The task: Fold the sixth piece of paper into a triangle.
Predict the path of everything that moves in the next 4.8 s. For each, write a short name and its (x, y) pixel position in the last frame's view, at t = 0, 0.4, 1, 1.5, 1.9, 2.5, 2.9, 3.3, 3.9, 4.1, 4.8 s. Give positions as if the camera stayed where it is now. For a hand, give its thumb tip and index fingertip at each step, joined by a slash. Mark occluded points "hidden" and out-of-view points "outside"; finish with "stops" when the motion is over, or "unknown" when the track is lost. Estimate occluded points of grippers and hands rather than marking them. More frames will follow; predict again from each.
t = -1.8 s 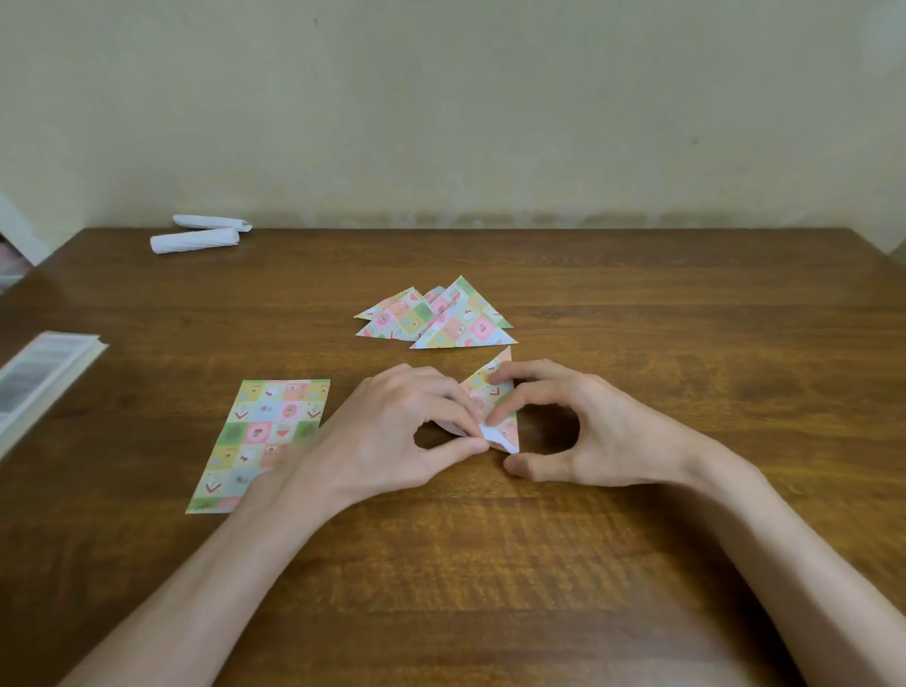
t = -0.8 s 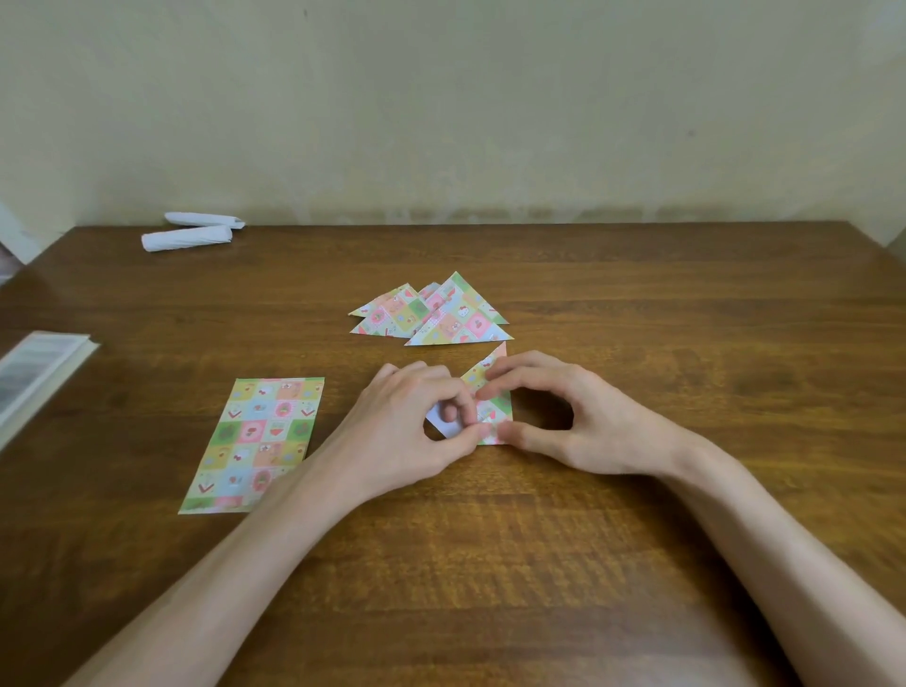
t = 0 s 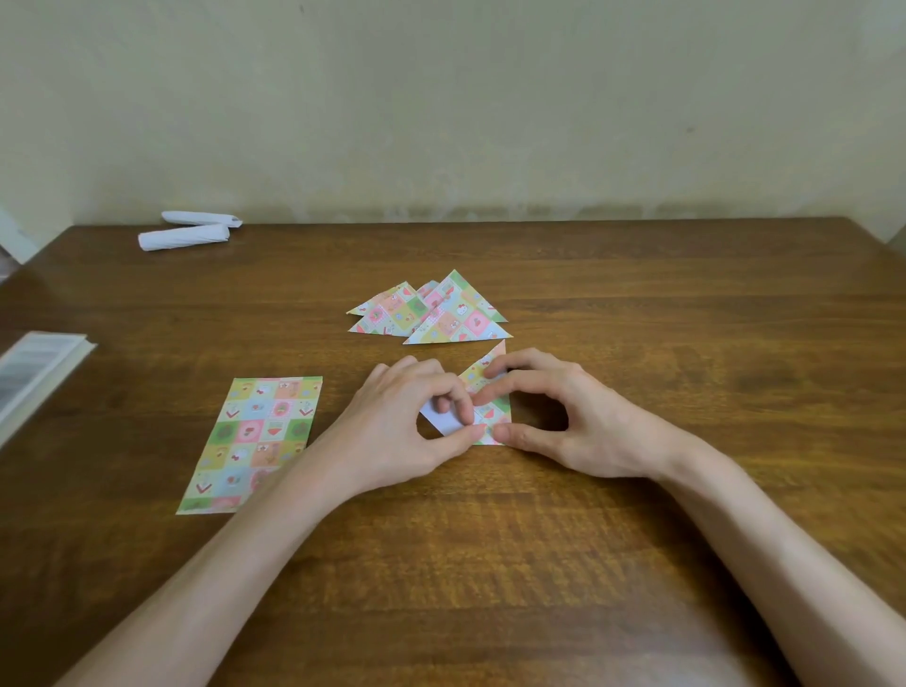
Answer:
left hand: (485, 431)/(468, 423) (482, 429)/(469, 419) (479, 432)/(469, 420) (487, 428)/(469, 420) (477, 430)/(471, 422) (471, 433)/(470, 420) (466, 437)/(470, 419) (467, 430)/(470, 419) (468, 431)/(469, 420) (471, 431)/(470, 421) (478, 427)/(467, 423)
right hand: (496, 433)/(473, 403) (493, 437)/(471, 396) (488, 439)/(467, 386) (485, 441)/(462, 374) (481, 438)/(461, 365) (468, 433)/(459, 361) (463, 435)/(462, 356) (461, 439)/(457, 359) (466, 432)/(460, 354) (466, 433)/(460, 354) (492, 439)/(468, 358)

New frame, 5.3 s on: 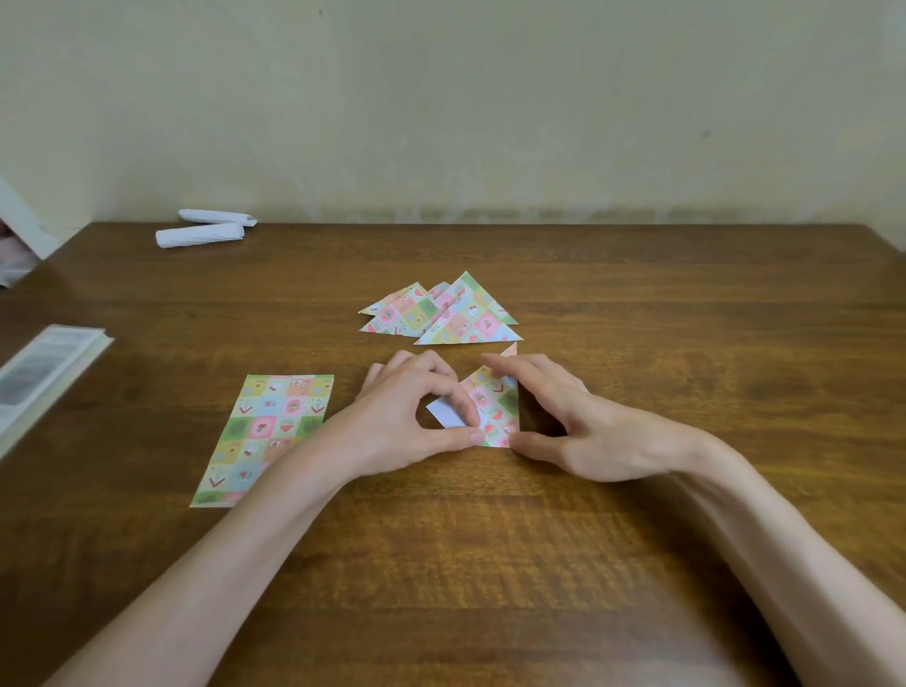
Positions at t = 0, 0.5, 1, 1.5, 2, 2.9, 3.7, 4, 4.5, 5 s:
patterned origami paper sheet: (488, 401) (487, 399) (488, 399) (489, 387) (488, 386) (502, 374) (486, 393) (483, 385) stops
folded patterned paper triangle: (467, 323) (467, 323) (467, 323) (461, 320) (439, 321) stops
left hand: (485, 432)/(477, 423) (485, 433)/(475, 423) (484, 435)/(470, 415) (493, 422)/(489, 382) (489, 428)/(489, 395) (460, 401)/(482, 412) (491, 444)/(484, 436) (485, 428)/(481, 425) (484, 401)/(463, 412) (487, 389)/(429, 422)
right hand: (513, 440)/(483, 359) (508, 441)/(483, 360) (505, 443)/(480, 358) (494, 412)/(499, 366) (523, 395)/(516, 377) (538, 393)/(534, 325) (516, 452)/(512, 418) (513, 442)/(513, 421) (517, 419)/(529, 415) (516, 406)/(539, 417)

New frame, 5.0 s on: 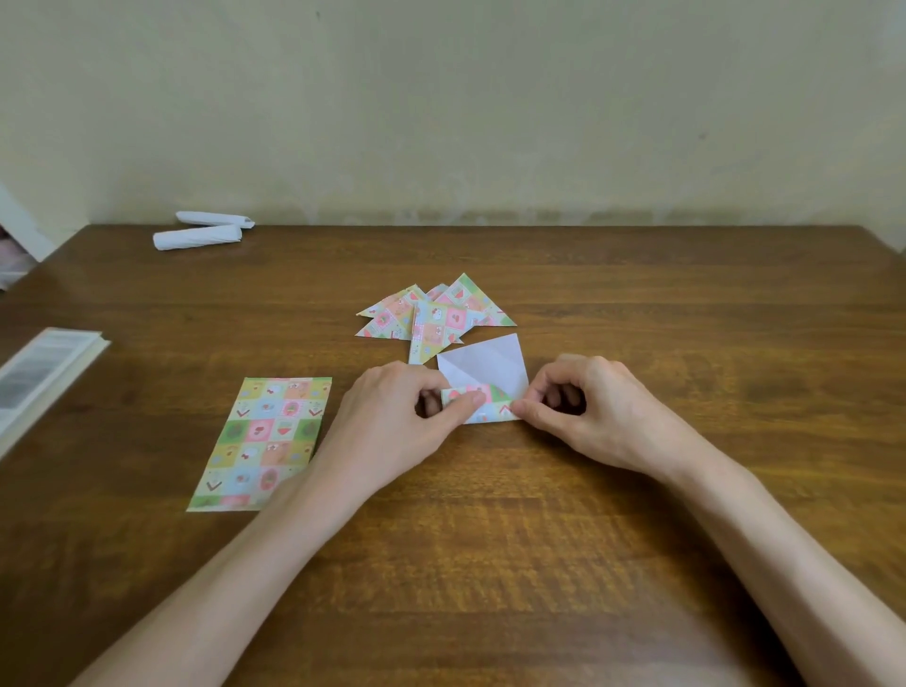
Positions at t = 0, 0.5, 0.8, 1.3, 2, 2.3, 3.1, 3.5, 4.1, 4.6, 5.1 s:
left hand: (485, 391)/(428, 424) (472, 399)/(438, 421) (473, 396)/(443, 416) (475, 402)/(443, 408) (473, 412)/(467, 400) (473, 412)/(476, 403) (464, 417)/(475, 403) (455, 418)/(473, 403) (452, 419)/(474, 403) (466, 415)/(473, 405) (473, 412)/(469, 404)
right hand: (515, 408)/(538, 419) (510, 401)/(538, 417) (509, 401)/(536, 416) (506, 401)/(534, 414) (503, 402)/(485, 390) (500, 408)/(488, 392) (461, 422)/(490, 395) (451, 423)/(490, 395) (446, 424)/(489, 393) (459, 422)/(489, 392) (480, 420)/(487, 391)

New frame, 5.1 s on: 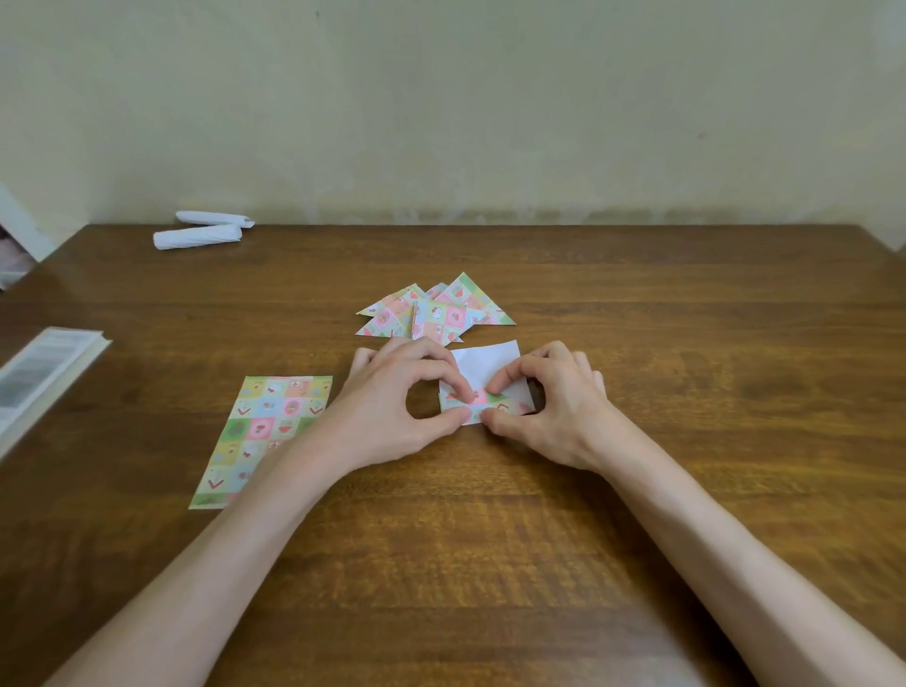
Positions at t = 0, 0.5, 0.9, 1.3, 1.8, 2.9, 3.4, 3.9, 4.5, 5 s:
patterned origami paper sheet: (483, 384) (485, 382) (484, 382) (484, 381) (485, 383) (485, 381) (489, 390) (480, 399) stops
left hand: (472, 410)/(469, 402) (480, 409)/(468, 402) (480, 408)/(468, 400) (481, 408)/(469, 400) (472, 410)/(471, 401) (473, 411)/(470, 401) (451, 410)/(477, 408) (466, 406)/(483, 395) (487, 433)/(469, 418) (471, 422)/(435, 427)
right hand: (479, 418)/(486, 389) (501, 411)/(504, 352) (514, 413)/(511, 326) (522, 411)/(511, 327) (530, 413)/(513, 331) (482, 402)/(508, 318) (523, 376)/(512, 322) (522, 413)/(485, 386) (503, 397)/(515, 414) (494, 400)/(488, 376)

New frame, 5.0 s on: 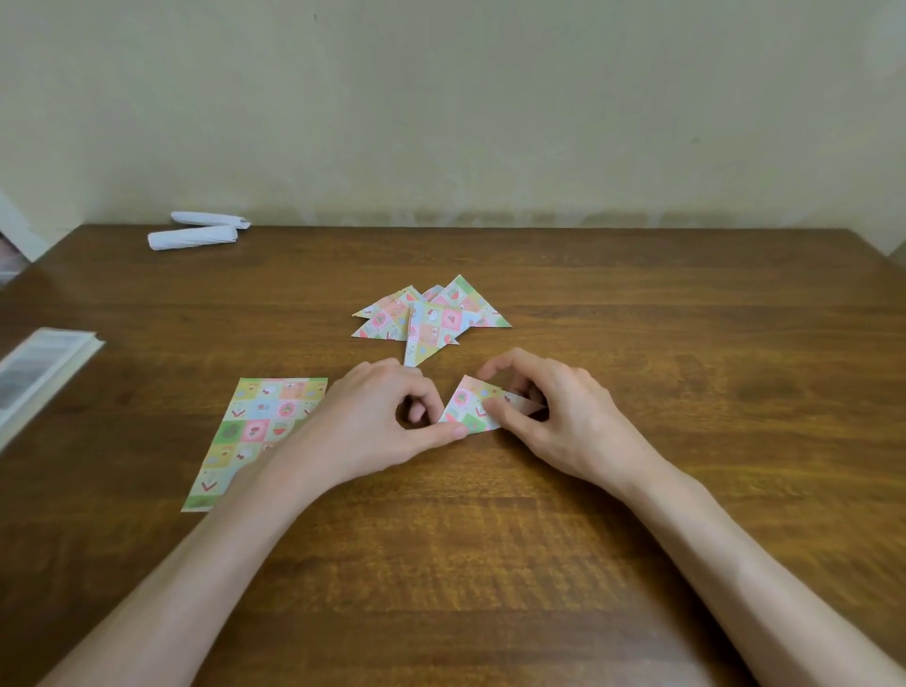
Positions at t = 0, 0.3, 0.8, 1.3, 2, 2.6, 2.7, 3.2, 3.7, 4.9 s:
patterned origami paper sheet: (480, 407) (482, 409) (486, 409) (489, 408) (492, 411) (484, 392) (484, 386) (483, 385) (484, 382) (494, 370)
left hand: (466, 425)/(430, 430) (466, 410)/(431, 431) (470, 413)/(429, 430) (471, 417)/(475, 392) (478, 419)/(479, 389) (465, 385)/(465, 393) (464, 377)/(465, 393) (462, 380)/(468, 387) (462, 377)/(470, 389) (469, 390)/(468, 402)
right hand: (490, 402)/(483, 379) (493, 405)/(488, 390) (501, 403)/(487, 396) (489, 397)/(493, 373) (493, 395)/(491, 369) (487, 377)/(488, 352) (483, 368)/(488, 356) (487, 363)/(485, 376) (487, 360)/(488, 378) (500, 348)/(497, 354)

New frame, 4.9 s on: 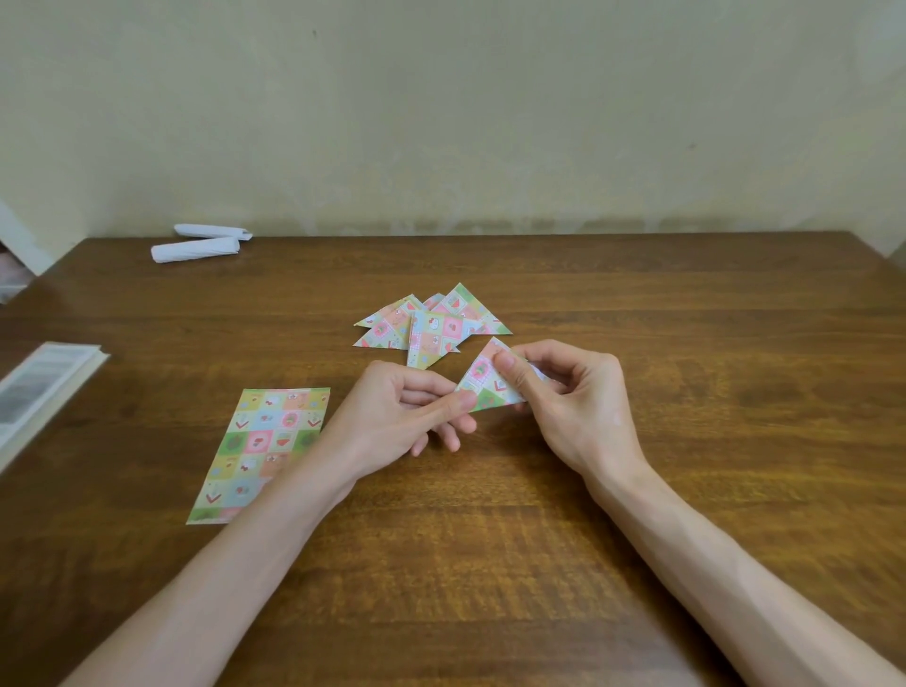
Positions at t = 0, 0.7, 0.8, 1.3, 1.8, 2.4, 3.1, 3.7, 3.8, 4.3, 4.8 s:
patterned origami paper sheet: (495, 378) (498, 376) (499, 375) (490, 382) (486, 384) (470, 354) (470, 346) stops
left hand: (470, 398)/(470, 410) (464, 391)/(470, 407) (466, 391)/(470, 407) (481, 411)/(480, 422) (488, 410)/(489, 420) (462, 383)/(464, 399) (465, 377)/(467, 387) stops
right hand: (501, 356)/(498, 362) (501, 352)/(497, 359) (503, 352)/(499, 361) (495, 362)/(492, 371) (492, 365)/(489, 371) (475, 382)/(481, 403) (495, 363)/(492, 386) (508, 352)/(501, 368) (509, 351)/(505, 372) (517, 347)/(514, 369) (521, 341)/(515, 363)

